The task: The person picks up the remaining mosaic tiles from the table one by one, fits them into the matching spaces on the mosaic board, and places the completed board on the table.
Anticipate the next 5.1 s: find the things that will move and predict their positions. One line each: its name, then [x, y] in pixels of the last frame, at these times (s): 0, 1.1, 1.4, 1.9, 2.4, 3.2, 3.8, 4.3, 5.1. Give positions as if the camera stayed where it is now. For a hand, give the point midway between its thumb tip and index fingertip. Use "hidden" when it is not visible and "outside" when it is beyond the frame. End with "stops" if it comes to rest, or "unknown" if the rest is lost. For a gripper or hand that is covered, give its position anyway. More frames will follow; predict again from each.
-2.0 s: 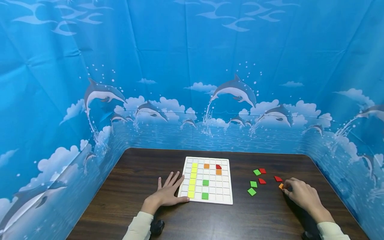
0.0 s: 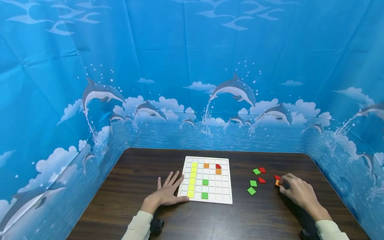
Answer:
orange square tile: [278, 183] [265, 176] [258, 174] [246, 171] [236, 169] [226, 167] [218, 166] [215, 166] [212, 165]
right hand: [275, 187] [262, 181] [256, 179] [244, 175] [234, 174] [223, 171] [215, 168] [211, 168] [208, 168]

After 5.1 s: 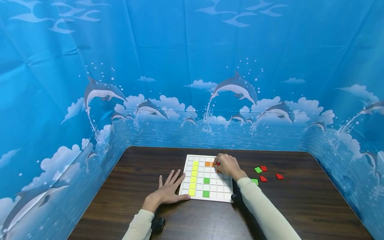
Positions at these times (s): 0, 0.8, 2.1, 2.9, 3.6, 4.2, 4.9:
right hand: [209, 167] [210, 166] [235, 169] [267, 172] [276, 177] [276, 176] [274, 175]

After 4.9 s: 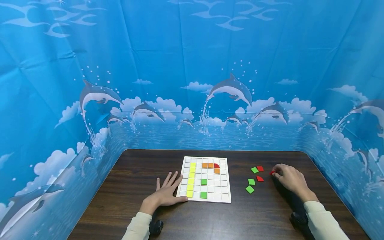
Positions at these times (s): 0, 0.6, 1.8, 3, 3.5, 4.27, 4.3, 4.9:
red quarter-circle tile: [274, 174] [268, 172] [247, 172] [222, 173] [217, 175] stops
right hand: [270, 174] [262, 173] [243, 172] [218, 173] [213, 175] [212, 177] stops

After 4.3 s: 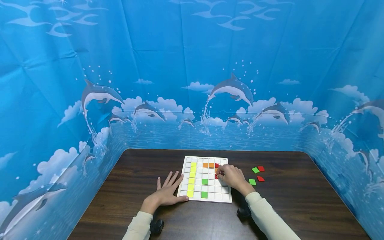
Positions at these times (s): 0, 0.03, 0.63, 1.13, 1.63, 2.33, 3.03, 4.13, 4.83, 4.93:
right hand: [213, 177] [213, 177] [214, 178] [220, 175] [235, 171] [257, 168] [259, 173] [259, 173] [256, 172] [255, 172]

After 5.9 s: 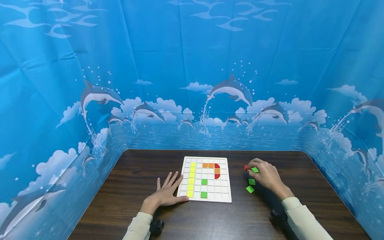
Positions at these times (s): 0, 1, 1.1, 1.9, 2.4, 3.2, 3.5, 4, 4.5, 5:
red square tile: [247, 167] [233, 167] [231, 168] [220, 170] [214, 173] [211, 176] stops
right hand: [243, 171] [229, 171] [227, 171] [216, 174] [210, 176] [206, 179] [207, 179] [208, 180] [208, 179] [217, 177]

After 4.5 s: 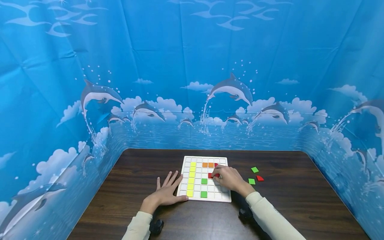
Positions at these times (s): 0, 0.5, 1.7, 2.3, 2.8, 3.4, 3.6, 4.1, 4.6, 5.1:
red wedge-shaped tile: [260, 178] [260, 178] [260, 178] [260, 177] [260, 177] [258, 175] [256, 175] [253, 173] [248, 174] [241, 172]
right hand: [208, 179] [217, 177] [255, 176] [255, 179] [256, 179] [255, 177] [253, 176] [249, 175] [245, 175] [238, 175]

